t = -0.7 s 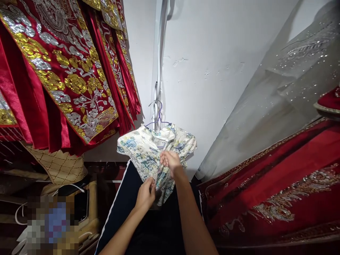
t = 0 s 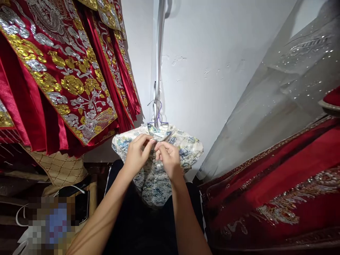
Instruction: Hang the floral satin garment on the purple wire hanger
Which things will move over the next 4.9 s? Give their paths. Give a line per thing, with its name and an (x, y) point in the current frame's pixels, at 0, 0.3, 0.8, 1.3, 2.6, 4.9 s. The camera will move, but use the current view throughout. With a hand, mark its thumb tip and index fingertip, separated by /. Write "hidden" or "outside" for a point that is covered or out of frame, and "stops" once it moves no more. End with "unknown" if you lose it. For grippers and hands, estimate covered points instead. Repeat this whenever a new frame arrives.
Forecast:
floral satin garment: (157, 161) (149, 160) (161, 172) (158, 182) (162, 169) (158, 162)
purple wire hanger: (158, 127) (151, 130) (151, 131) (151, 131) (151, 131) (155, 126)
left hand: (155, 143)/(157, 142) (108, 139)/(111, 139) (140, 159)/(141, 161) (160, 163)/(161, 167) (138, 166)/(137, 166) (129, 134)/(124, 141)
right hand: (158, 146)/(155, 153) (156, 164)/(155, 171) (163, 161)/(160, 161) (163, 165)/(158, 171) (182, 140)/(178, 132) (199, 137)/(185, 139)

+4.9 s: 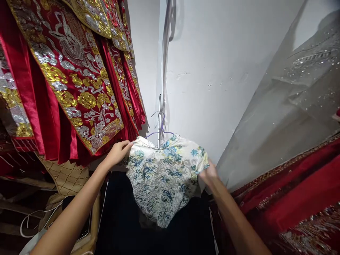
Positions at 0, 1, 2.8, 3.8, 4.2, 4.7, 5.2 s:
floral satin garment: (164, 174) (140, 218) (157, 166) (157, 166) (159, 168) (156, 170) (160, 183)
purple wire hanger: (160, 137) (157, 184) (156, 138) (156, 138) (156, 138) (154, 135) (157, 144)
left hand: (135, 144)/(130, 151) (124, 204)/(133, 203) (160, 182)/(158, 180) unknown
right hand: (206, 148)/(191, 150) (185, 177)/(186, 162) (158, 182)/(156, 189) (153, 187)/(151, 196) (162, 141)/(159, 147) (157, 161)/(155, 167) (163, 179)/(161, 189)

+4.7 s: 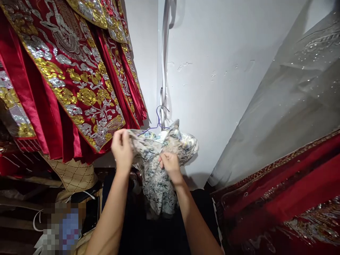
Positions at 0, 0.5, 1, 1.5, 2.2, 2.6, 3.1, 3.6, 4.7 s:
floral satin garment: (159, 164) (164, 176) (169, 197) (151, 180) (158, 172) (165, 171) (170, 170) (165, 160) (158, 164)
purple wire hanger: (157, 130) (161, 138) (161, 138) (161, 138) (167, 141) (165, 135) (161, 135) (154, 127) (164, 133)
left hand: (126, 135)/(128, 135) (152, 167)/(153, 167) (164, 177)/(168, 185) (126, 176)/(126, 175) (135, 154)/(134, 157) (140, 138)/(143, 137) (139, 136)/(143, 133) (136, 134)/(137, 133) (142, 161)/(141, 157)
right hand: (160, 155)/(158, 162) (166, 173)/(165, 182) (169, 185)/(167, 180) (171, 154)/(169, 155) (173, 160)/(172, 161) (199, 148)/(196, 138) unknown

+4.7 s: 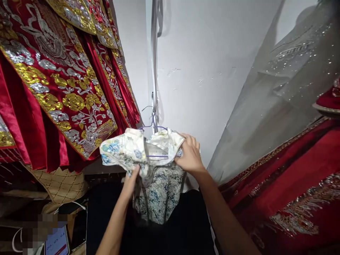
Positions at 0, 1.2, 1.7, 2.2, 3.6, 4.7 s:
floral satin garment: (151, 169) (152, 167) (152, 170) (158, 168) (171, 202) (148, 184)
left hand: (135, 166)/(135, 162) (149, 191)/(140, 183) (153, 189)/(153, 194) (154, 151)/(156, 152) (177, 180)/(180, 174) (121, 168)/(122, 171)
right hand: (176, 154)/(177, 139) (157, 187)/(156, 197) (160, 150)/(158, 155) (159, 152)/(156, 160) (183, 169)/(169, 173) (174, 159)/(175, 162)

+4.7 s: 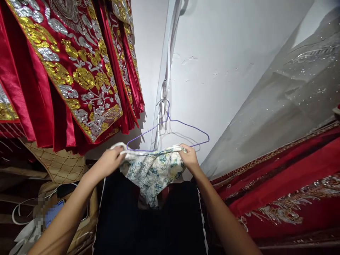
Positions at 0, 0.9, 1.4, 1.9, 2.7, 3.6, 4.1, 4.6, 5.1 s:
floral satin garment: (152, 172) (172, 163) (163, 165) (171, 165) (162, 163) (159, 159) (155, 155) (152, 157) (151, 157)
purple wire hanger: (169, 135) (176, 126) (166, 125) (182, 138) (159, 129) stops
left hand: (126, 154)/(127, 158) (139, 126)/(136, 123) (137, 132)/(134, 134) (162, 135)/(166, 133) (132, 135)/(129, 132) (154, 147)/(153, 150) (154, 157)/(151, 164) (150, 163)/(147, 168) (149, 165)/(145, 171)
right hand: (178, 150)/(179, 154) (208, 142)/(206, 143) unknown

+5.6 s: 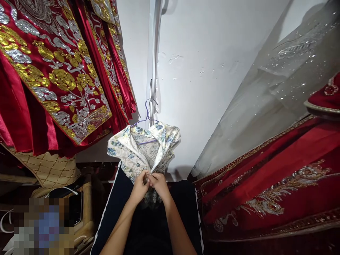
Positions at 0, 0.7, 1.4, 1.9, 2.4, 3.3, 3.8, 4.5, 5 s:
floral satin garment: (146, 154) (143, 158) (141, 151) (158, 161) (150, 187) (144, 171) (145, 172) (156, 169) (155, 165)
purple wire hanger: (147, 127) (147, 127) (140, 128) (150, 133) (150, 133) (150, 133) (150, 133) (164, 131) (151, 125)
left hand: (151, 181)/(151, 176) (145, 171)/(144, 170) (101, 142)/(102, 145) (138, 166)/(135, 168) (150, 164)/(153, 161) (117, 169)/(118, 169) (115, 152)/(117, 150) (132, 133)/(136, 133) (121, 124)/(120, 128)
right hand: (150, 176)/(150, 182) (148, 137)/(145, 142) (148, 163)/(148, 169) (150, 186)/(151, 195) (156, 158)/(144, 164) (165, 144)/(165, 147) (171, 150)/(170, 152) (181, 152)/(179, 136) (183, 137)/(181, 141)

